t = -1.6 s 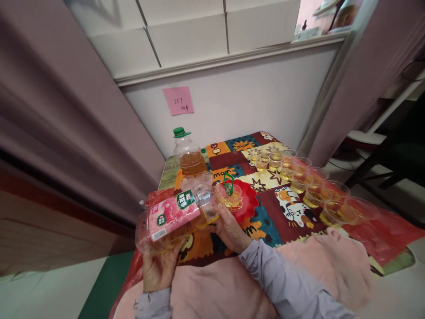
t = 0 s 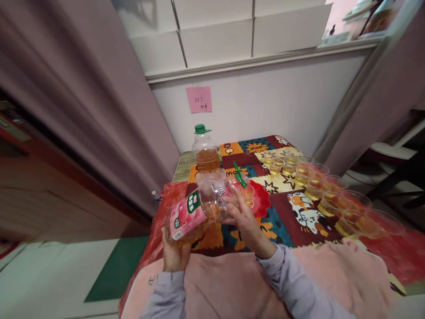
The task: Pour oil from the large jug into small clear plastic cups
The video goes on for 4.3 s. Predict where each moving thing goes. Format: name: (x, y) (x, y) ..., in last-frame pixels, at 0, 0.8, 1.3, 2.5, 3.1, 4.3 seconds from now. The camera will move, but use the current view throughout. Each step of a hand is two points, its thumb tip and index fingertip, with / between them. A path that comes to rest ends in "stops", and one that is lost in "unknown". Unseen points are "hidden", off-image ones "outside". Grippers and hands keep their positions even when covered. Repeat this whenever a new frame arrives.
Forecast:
small clear plastic cup: (247, 197) (247, 197) (243, 196) (260, 174) (285, 171) (287, 174)
left hand: (165, 223)/(177, 207) (196, 238)/(170, 201) (197, 227)/(175, 196) (197, 224)/(174, 197) (195, 224)/(173, 198) (194, 227)/(171, 201)
right hand: (226, 203)/(231, 187) (209, 212)/(219, 187) (236, 201)/(240, 182) (257, 175)/(262, 156) (280, 174)/(284, 159) (238, 175)/(236, 174)

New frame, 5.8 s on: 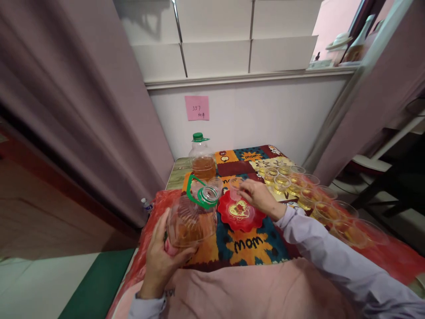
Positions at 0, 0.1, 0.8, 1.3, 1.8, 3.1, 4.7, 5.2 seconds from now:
large oil jug with pink label: (191, 221) (192, 221) (196, 216) (198, 218) (199, 217) (204, 214) (196, 220) (181, 228)
small clear plastic cup: (235, 190) (237, 198) (242, 205) stops
left hand: (192, 242)/(167, 210) (193, 241)/(168, 210) (196, 238)/(173, 207) (199, 238)/(175, 207) (199, 233)/(178, 203) (206, 235)/(183, 204) unknown
right hand: (239, 192)/(240, 195) (241, 198)/(242, 202) (281, 190)/(305, 166) (260, 232)/(268, 198) (213, 273)/(212, 244) (223, 265)/(231, 231) (215, 223)/(221, 198) (212, 225)/(215, 200)

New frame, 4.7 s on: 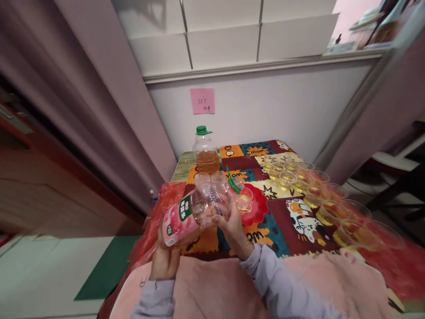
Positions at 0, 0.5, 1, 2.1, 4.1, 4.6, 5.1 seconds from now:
large oil jug with pink label: (196, 211) (182, 218) (187, 216) (193, 210) (192, 212) stops
right hand: (213, 215)/(222, 191) (210, 217)/(216, 194) (217, 211)/(221, 191) (227, 204)/(224, 193) (232, 201)/(223, 193) stops

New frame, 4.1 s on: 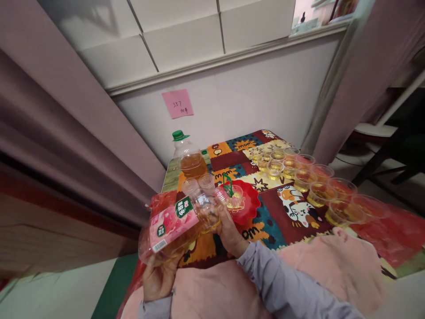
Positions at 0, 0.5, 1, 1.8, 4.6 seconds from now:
left hand: (157, 254)/(155, 237) (158, 253)/(155, 234) (156, 252)/(152, 230) (151, 250)/(152, 229) (145, 249)/(152, 226)

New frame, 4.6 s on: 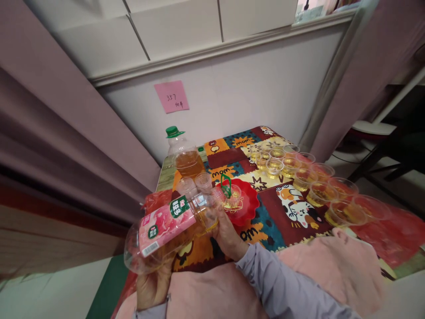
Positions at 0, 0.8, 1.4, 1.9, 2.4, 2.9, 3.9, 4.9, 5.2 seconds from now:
left hand: (137, 255)/(145, 228) (142, 260)/(144, 228) (140, 254)/(146, 230) (142, 254)/(145, 230) (141, 253)/(145, 230) (140, 254)/(144, 230) (140, 254)/(145, 230) (145, 253)/(142, 234) (147, 254)/(147, 235)

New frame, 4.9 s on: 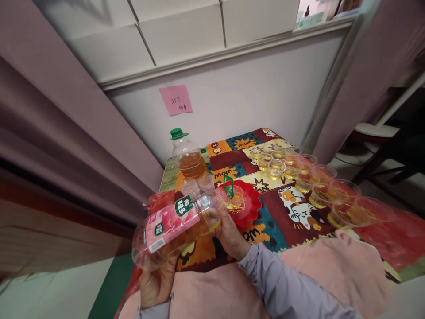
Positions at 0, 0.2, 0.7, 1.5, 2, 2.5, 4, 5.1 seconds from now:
large oil jug with pink label: (179, 224) (180, 224) (182, 226) (181, 223) (169, 229) (143, 242) (140, 240) (146, 242)
small clear plastic cup: (235, 199) (235, 199) (235, 199) (235, 199) (232, 198) (233, 196) (287, 185) (285, 188)
left hand: (149, 251)/(147, 232) (151, 253)/(151, 234) (134, 257)/(157, 228) (185, 258)/(155, 225) (174, 255)/(143, 234) (165, 257)/(149, 244) stops
right hand: (221, 203)/(207, 198) (220, 203)/(211, 196) (211, 209)/(214, 192) (184, 226)/(193, 202) (219, 205)/(223, 184) (230, 201)/(233, 182) (281, 182)/(287, 166) (219, 192)/(218, 191)

